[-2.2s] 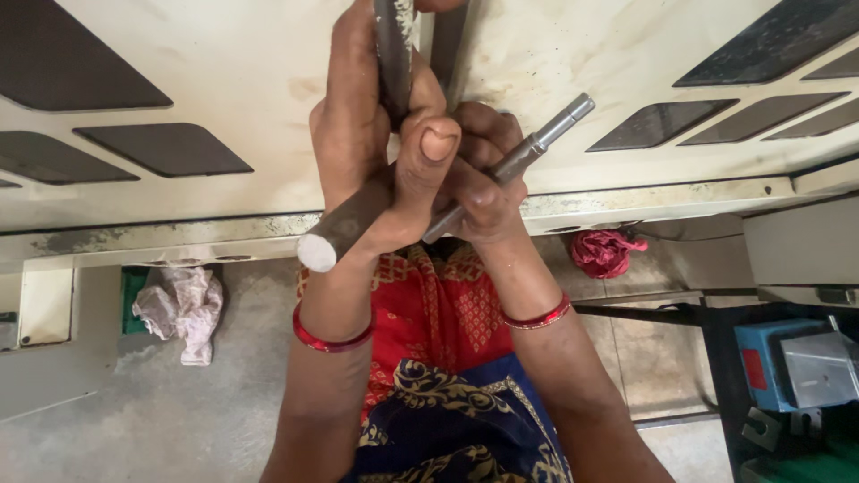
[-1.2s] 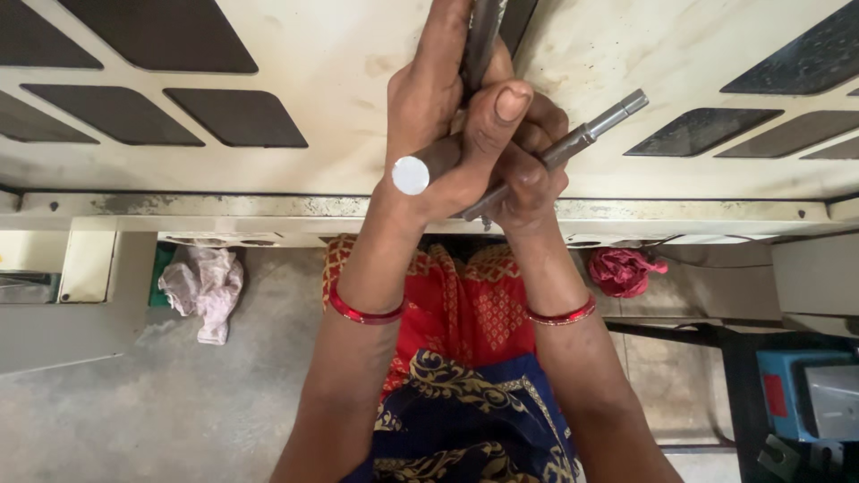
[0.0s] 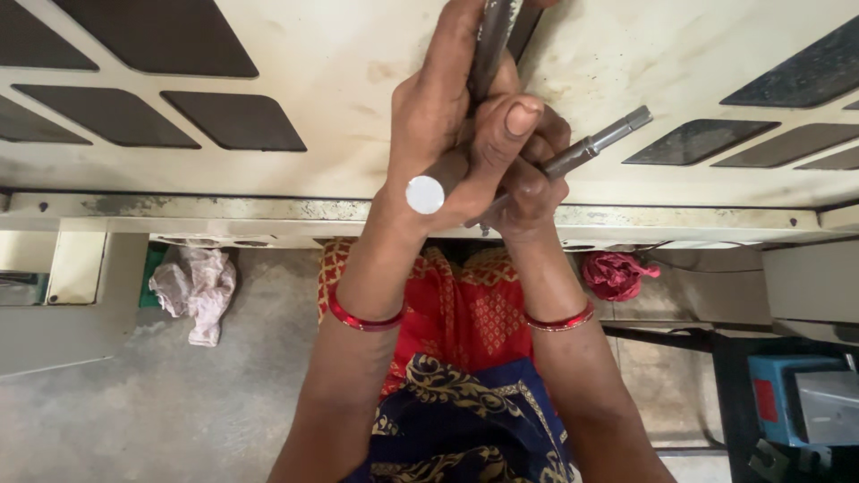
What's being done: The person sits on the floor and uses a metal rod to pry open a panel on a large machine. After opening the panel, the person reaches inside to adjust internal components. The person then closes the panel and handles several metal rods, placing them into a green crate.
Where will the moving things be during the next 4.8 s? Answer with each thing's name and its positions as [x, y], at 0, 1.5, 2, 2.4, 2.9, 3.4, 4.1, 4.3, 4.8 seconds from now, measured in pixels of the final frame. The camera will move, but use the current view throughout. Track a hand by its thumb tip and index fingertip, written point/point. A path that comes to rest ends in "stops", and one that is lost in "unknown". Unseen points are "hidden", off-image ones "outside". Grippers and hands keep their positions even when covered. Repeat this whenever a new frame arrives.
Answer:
cream sliding machine door with windows: [255, 87] [250, 76] [245, 78] [244, 77] [247, 80] [251, 76] [247, 74] [237, 75] [190, 76]
cream sliding machine door with windows: [698, 103] [698, 103] [698, 103] [698, 103] [698, 103] [698, 103] [698, 103] [698, 103] [716, 99]
thick plain steel rod: [443, 174] [436, 177] [435, 178] [437, 176] [439, 180] [434, 180] [438, 179] [437, 177] [388, 180]
stepped machined steel shaft: [566, 161] [558, 162] [555, 165] [555, 164] [556, 166] [553, 166] stops
left hand: [532, 114]/outside [529, 100]/outside [525, 100]/outside [530, 103]/outside [530, 104]/outside [535, 99]/outside [535, 110]/outside [534, 104]/outside [470, 95]/outside
right hand: [520, 167]/[496, 115] [510, 159]/[485, 108] [517, 167]/[490, 108] [519, 163]/[490, 110] [515, 160]/[487, 115] [513, 161]/[493, 117] [508, 162]/[492, 134] [507, 154]/[489, 126] [464, 145]/[488, 163]

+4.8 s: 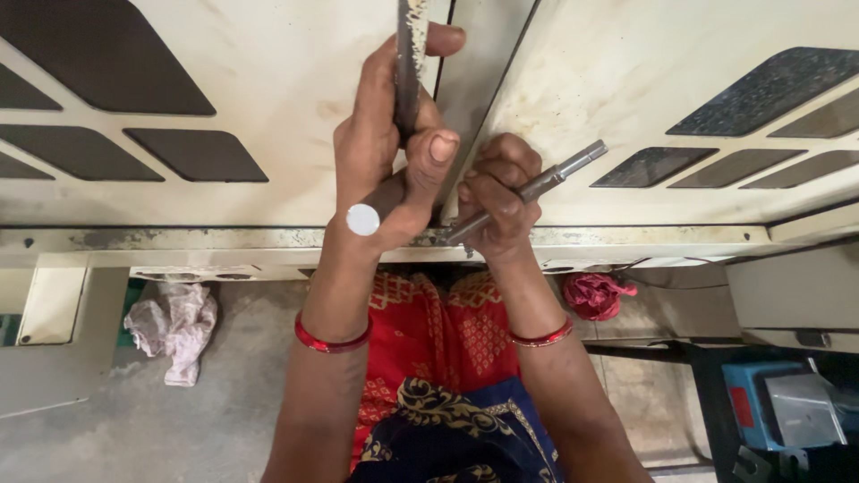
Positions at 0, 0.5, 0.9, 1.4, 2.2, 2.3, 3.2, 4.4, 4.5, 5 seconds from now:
cream sliding machine door with windows: [212, 114] [159, 115] [133, 119] [118, 119] [121, 118] [121, 118] stops
thick plain steel rod: [384, 201] [316, 201] [278, 204] [266, 204] [268, 202] stops
left hand: [455, 128]/[425, 41] [384, 122]/[362, 48] [347, 127]/[319, 47] [335, 125]/[309, 47] [336, 124]/[304, 43] [332, 121]/[301, 43] [337, 110]/[296, 25] stops

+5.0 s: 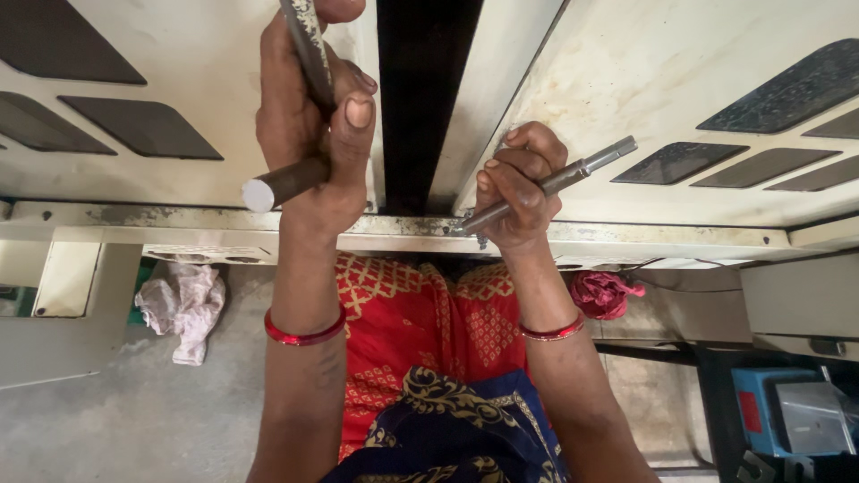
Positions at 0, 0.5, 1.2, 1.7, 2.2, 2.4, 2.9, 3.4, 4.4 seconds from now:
cream sliding machine door with windows: [150, 90] [150, 93] [149, 93] [148, 93] [144, 94] [145, 94] [142, 93] [131, 94] [7, 153]
cream sliding machine door with windows: [687, 123] [689, 123] [690, 124] [689, 124] [690, 124] [689, 124] [692, 126] [704, 128] outside
thick plain steel rod: [291, 181] [286, 187] [290, 187] [289, 187] [291, 188] [293, 186] [293, 189] [273, 164] hidden
stepped machined steel shaft: [549, 185] [548, 186] [549, 187] [548, 187] [548, 188] [548, 188] [550, 190] [567, 191] outside
left hand: [364, 101]/[324, 12] [357, 108]/[329, 20] [364, 104]/[329, 18] [361, 104]/[330, 19] [364, 104]/[333, 17] [367, 107]/[332, 17] [367, 106]/[333, 22] [340, 77]/[321, 35] outside
right hand: [471, 172]/[489, 174] [468, 175]/[486, 176] [471, 172]/[487, 177] [470, 176]/[488, 178] [471, 175]/[489, 177] [470, 174]/[488, 178] [471, 172]/[490, 175] [500, 166]/[508, 182] outside

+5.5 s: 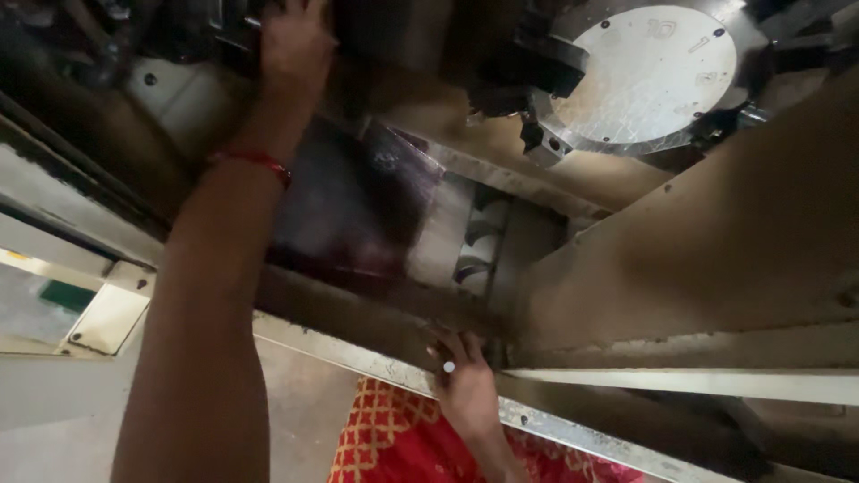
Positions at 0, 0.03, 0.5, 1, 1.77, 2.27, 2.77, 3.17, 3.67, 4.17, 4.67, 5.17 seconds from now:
thick plain steel rod: hidden hidden [321, 321] [329, 313] [325, 288] [332, 290] [330, 291] [333, 302] [381, 369] outside [734, 467] [773, 476]
stepped machined steel shaft: [448, 364] [450, 364] [446, 359] [345, 49] hidden hidden hidden hidden hidden hidden hidden hidden
stepped machined steel shaft: [258, 24] [262, 30] [326, 307] [333, 288] [325, 257] [330, 260] [329, 262] [330, 277] [398, 333] [759, 410] [799, 290] [686, 449]
stepped machined steel shaft: hidden hidden hidden hidden hidden hidden hidden hidden hidden outside outside [733, 477]
left hand: [327, 41]/[324, 22] [332, 48]/[328, 33] [321, 307]/[325, 285] [327, 313]/[323, 277] [324, 292]/[313, 251] [325, 296]/[317, 254] [324, 289]/[320, 252] [327, 302]/[323, 272] [411, 348]/[403, 333] [793, 426]/[776, 436] [821, 268]/[820, 283] [707, 465]/[692, 450]
right hand: [433, 363]/[437, 336] [435, 363]/[438, 336] [437, 355]/[433, 331] [397, 64]/[404, 55] unknown

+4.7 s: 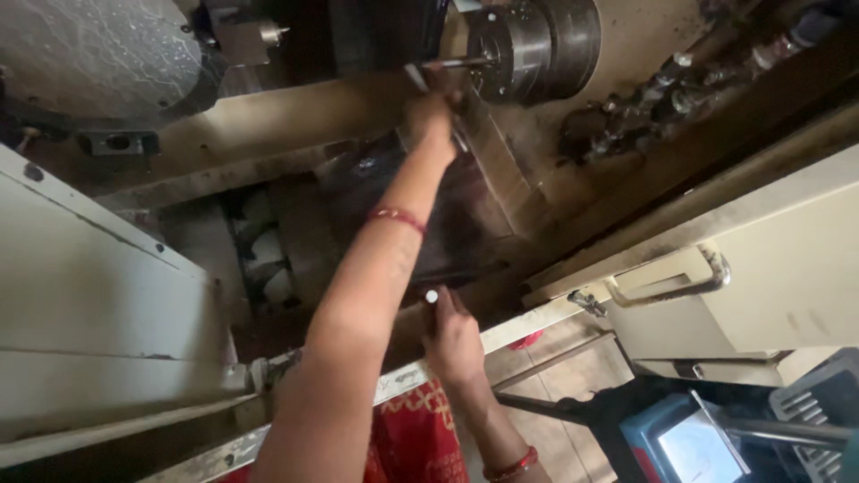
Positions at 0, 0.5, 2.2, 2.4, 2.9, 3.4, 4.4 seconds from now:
stepped machined steel shaft: [436, 107] [367, 336] [382, 366] [376, 372] [371, 370] [367, 372] [362, 358]
stepped machined steel shaft: [460, 62] [363, 357] [372, 383] [366, 390] [361, 389] [358, 387] [351, 362]
left hand: [433, 77]/[447, 89] [380, 341]/[382, 329] [371, 390]/[369, 365] [368, 393]/[368, 358] [362, 389]/[360, 357] [359, 397]/[352, 379] [356, 377]/[354, 351]
right hand: [427, 317]/[434, 287] [425, 306]/[456, 261] unknown

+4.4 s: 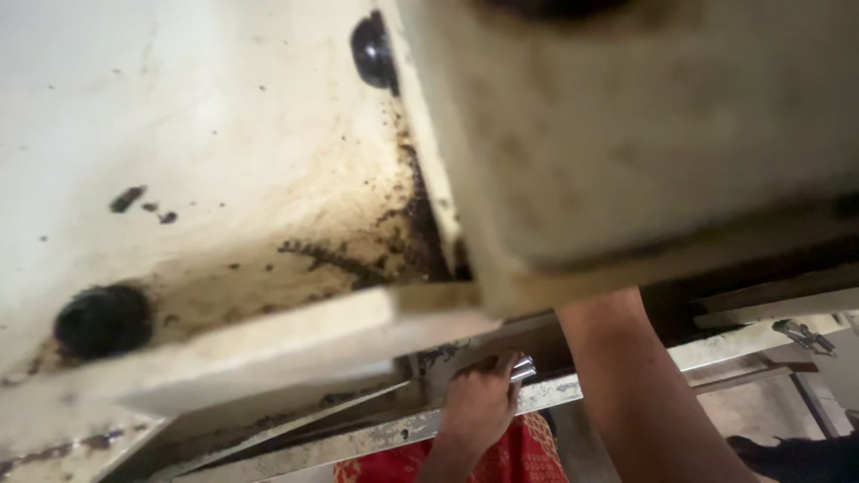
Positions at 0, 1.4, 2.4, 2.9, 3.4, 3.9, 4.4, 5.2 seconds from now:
cream sliding machine door with windows: hidden [39, 451] [39, 451] [39, 451] outside outside outside outside
cream sliding machine door with windows: [805, 298] outside [524, 398] [536, 408] [524, 364] [573, 368] [622, 373] [489, 346]
stepped machined steel shaft: [521, 364] [514, 410] outside outside outside outside outside outside
stepped machined steel shaft: [523, 373] [515, 418] hidden hidden hidden hidden outside outside
left hand: [516, 383]/[511, 355] [511, 421]/[516, 392] outside outside outside outside outside outside
right hand: [526, 119]/[532, 126] [835, 472]/outside [465, 418]/[462, 418] [485, 425]/[504, 432] [436, 439]/[443, 425] [414, 482]/[433, 430] outside/[420, 444] outside

